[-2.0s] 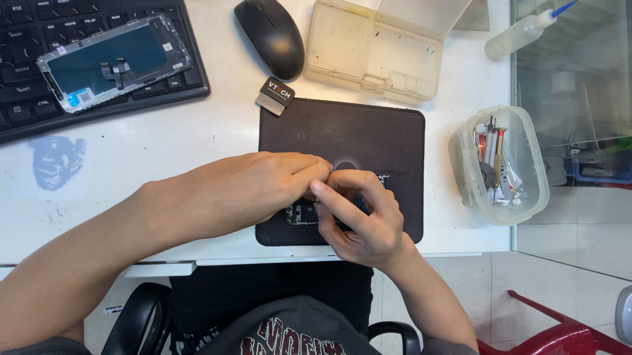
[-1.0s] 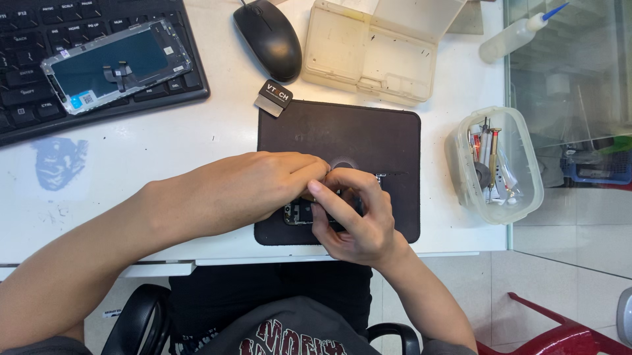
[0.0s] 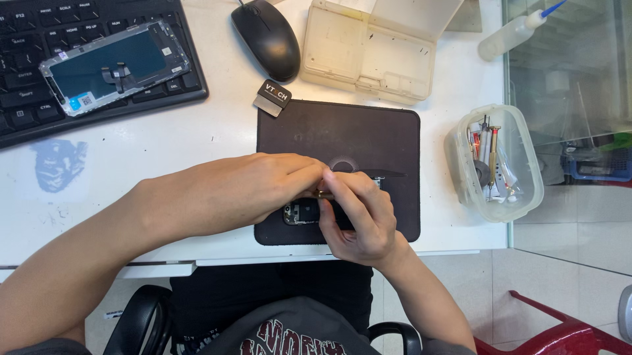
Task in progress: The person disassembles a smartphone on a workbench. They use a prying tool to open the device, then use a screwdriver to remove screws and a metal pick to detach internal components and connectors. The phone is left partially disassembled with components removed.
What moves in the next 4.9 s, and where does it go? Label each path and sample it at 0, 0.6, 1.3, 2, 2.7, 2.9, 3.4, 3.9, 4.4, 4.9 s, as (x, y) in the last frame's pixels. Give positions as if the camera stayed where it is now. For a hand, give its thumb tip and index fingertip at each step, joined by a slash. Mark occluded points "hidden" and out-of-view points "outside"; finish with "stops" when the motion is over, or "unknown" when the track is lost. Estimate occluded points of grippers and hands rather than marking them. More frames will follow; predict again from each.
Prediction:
gold screwdriver with red band: (325, 193) (323, 194) (341, 208) (387, 188) (460, 197) (405, 188) (389, 197) (384, 198) (385, 195) (388, 190)
opened smartphone: (331, 205) (331, 205) (332, 200) (331, 201) (336, 199) (337, 201) (346, 209) (362, 218) (360, 214) (355, 206)
left hand: (291, 196)/(313, 186) (298, 195)/(313, 186) (303, 198)/(309, 190) (310, 196)/(318, 176) (315, 194)/(323, 179) (316, 198)/(322, 181) (376, 130)/(372, 119) (406, 53)/(399, 56) (411, 53)/(410, 52) (347, 217)/(359, 156)
right hand: (317, 195)/(326, 174) (311, 197)/(321, 176) (327, 209)/(363, 189) (381, 190)/(439, 148) (449, 194)/(512, 159) (397, 176)/(410, 156) (385, 186)/(394, 179) (398, 190)/(406, 185) (395, 188)/(403, 181) (392, 177)/(401, 170)

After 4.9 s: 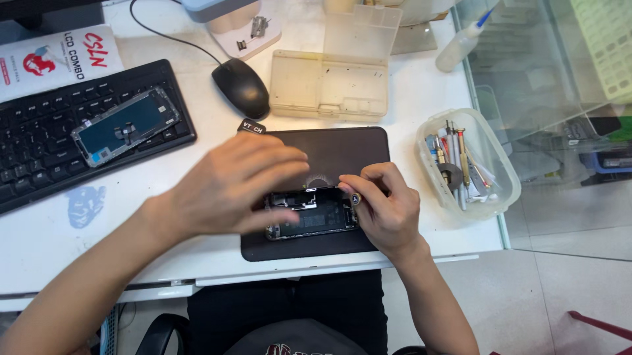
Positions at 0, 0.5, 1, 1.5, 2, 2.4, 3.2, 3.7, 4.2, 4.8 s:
gold screwdriver with red band: (354, 199) (393, 192) (387, 168) (392, 183) stops
brass screwdriver: hidden hidden hidden hidden hidden (476, 153) (320, 200) (300, 202) (301, 199) (292, 201)
opened smartphone: (311, 213) (307, 207) (316, 207) (316, 209) (317, 210) (316, 209) (294, 213) (279, 217) (277, 217) (270, 220)
left hand: (295, 221)/(296, 168) (289, 245)/(295, 183) (296, 238)/(301, 183) (293, 242)/(297, 182) (295, 242)/(299, 182) (294, 243)/(296, 182) (286, 246)/(283, 187) (288, 244)/(263, 184) (290, 244)/(262, 186) (291, 245)/(249, 187)
right hand: (341, 184)/(346, 176) (384, 197)/(388, 168) (381, 175)/(388, 159) (437, 156)/(444, 154) (438, 155)/(447, 153) (486, 128)/(477, 132) (315, 206)/(322, 165) (297, 208)/(292, 184) (297, 209)/(292, 183) (278, 213)/(265, 194)

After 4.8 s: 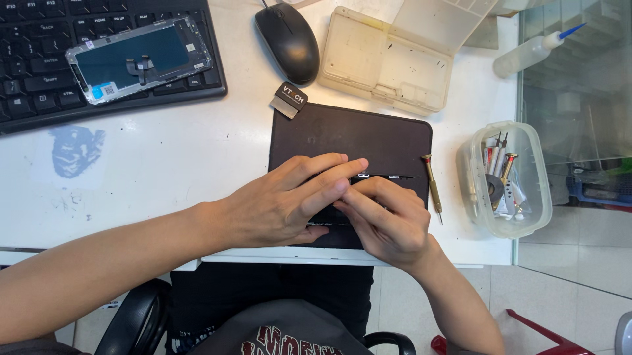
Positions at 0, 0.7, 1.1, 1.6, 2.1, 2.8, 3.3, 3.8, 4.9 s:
brass screwdriver: (353, 194) (344, 196) (349, 193) (347, 198) (473, 178) (436, 79) (450, 93) (467, 109) (409, 209)
opened smartphone: (333, 214) (334, 210) (337, 210) (331, 211) (355, 203) (363, 207) (358, 208) (356, 207) (347, 206)
left hand: (333, 238)/(345, 182) (333, 235)/(345, 180) (329, 236)/(344, 179) (330, 237)/(343, 178) (327, 232)/(364, 184) (329, 235)/(363, 187) (327, 239)/(363, 186) (327, 238)/(361, 184) (326, 236)/(356, 184)
right hand: (335, 205)/(338, 185) (350, 197)/(346, 176) (333, 196)/(351, 171) (336, 201)/(349, 178) (471, 175)/(506, 174) (446, 87)/(434, 62) (426, 103)/(409, 74) (461, 113)/(459, 73) (399, 215)/(404, 199)

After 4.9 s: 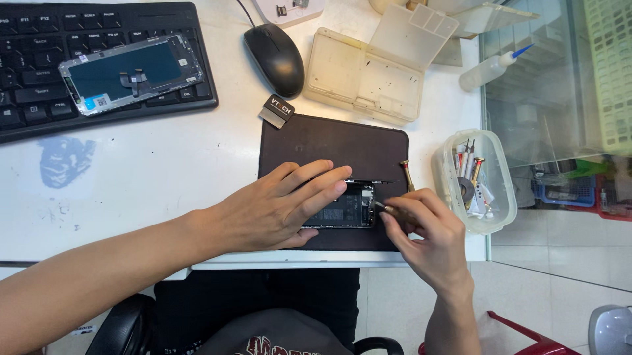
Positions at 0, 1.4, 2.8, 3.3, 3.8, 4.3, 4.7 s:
brass screwdriver: (393, 211) (404, 187) stops
curved metal tweezers: hidden hidden hidden hidden hidden (498, 207) (467, 233)
opened smartphone: (336, 208) (323, 213) (330, 209) (359, 205) stops
left hand: (317, 239)/(344, 186) (319, 239)/(343, 190) (320, 234)/(349, 187) (327, 229)/(358, 185) (327, 233)/(360, 188) stops
right hand: (384, 216)/(388, 201) (329, 201)/(340, 211) (332, 201)/(343, 200) (495, 188)/(497, 182) (475, 168)/(480, 163) (495, 206)/(506, 209) (456, 232)/(468, 236)

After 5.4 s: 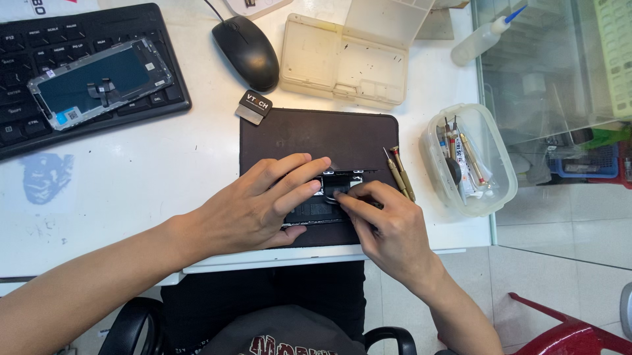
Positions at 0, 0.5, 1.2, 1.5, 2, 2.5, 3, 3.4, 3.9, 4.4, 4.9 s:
curved metal tweezers: (355, 201) (350, 198) (343, 197) (342, 197) (341, 199) (339, 197) (348, 201) (349, 203) (351, 202) (348, 204) (343, 205)
right hand: (349, 209)/(337, 195) (353, 205)/(340, 196) (358, 198)/(342, 191) (357, 197)/(342, 191) (358, 198)/(338, 189) (351, 200)/(334, 188) (344, 213)/(332, 196) (338, 212)/(331, 197) (340, 210)/(333, 195) (334, 212)/(328, 199) (327, 210)/(322, 200)

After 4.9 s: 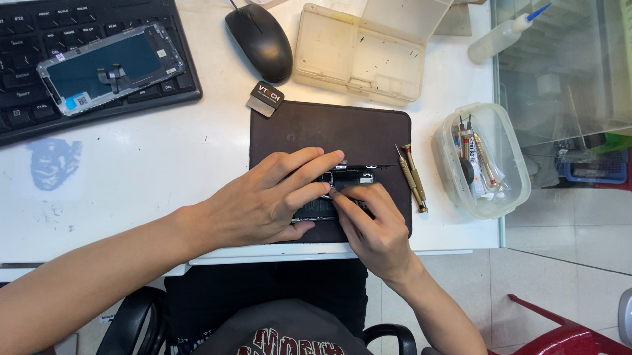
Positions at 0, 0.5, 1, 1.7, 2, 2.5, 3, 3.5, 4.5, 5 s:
curved metal tweezers: (355, 201) (359, 198) (343, 207) (342, 201) (465, 200) (448, 140) (400, 197) (404, 186) stops
thin metal connector bracket: hidden hidden hidden hidden (423, 176) (377, 148) stops
opened smartphone: (325, 202) (326, 201) (322, 202) (322, 202) (327, 199) (325, 198) (328, 197) (323, 200) (308, 208) (306, 208)
right hand: (338, 206)/(334, 195) (342, 200)/(340, 187) (331, 196)/(332, 187) (335, 197)/(339, 188) (440, 182)/(444, 179) (418, 127)/(425, 115) (394, 196)/(398, 179) (340, 206)/(343, 201) (317, 195)/(329, 202) (318, 195)/(330, 200)

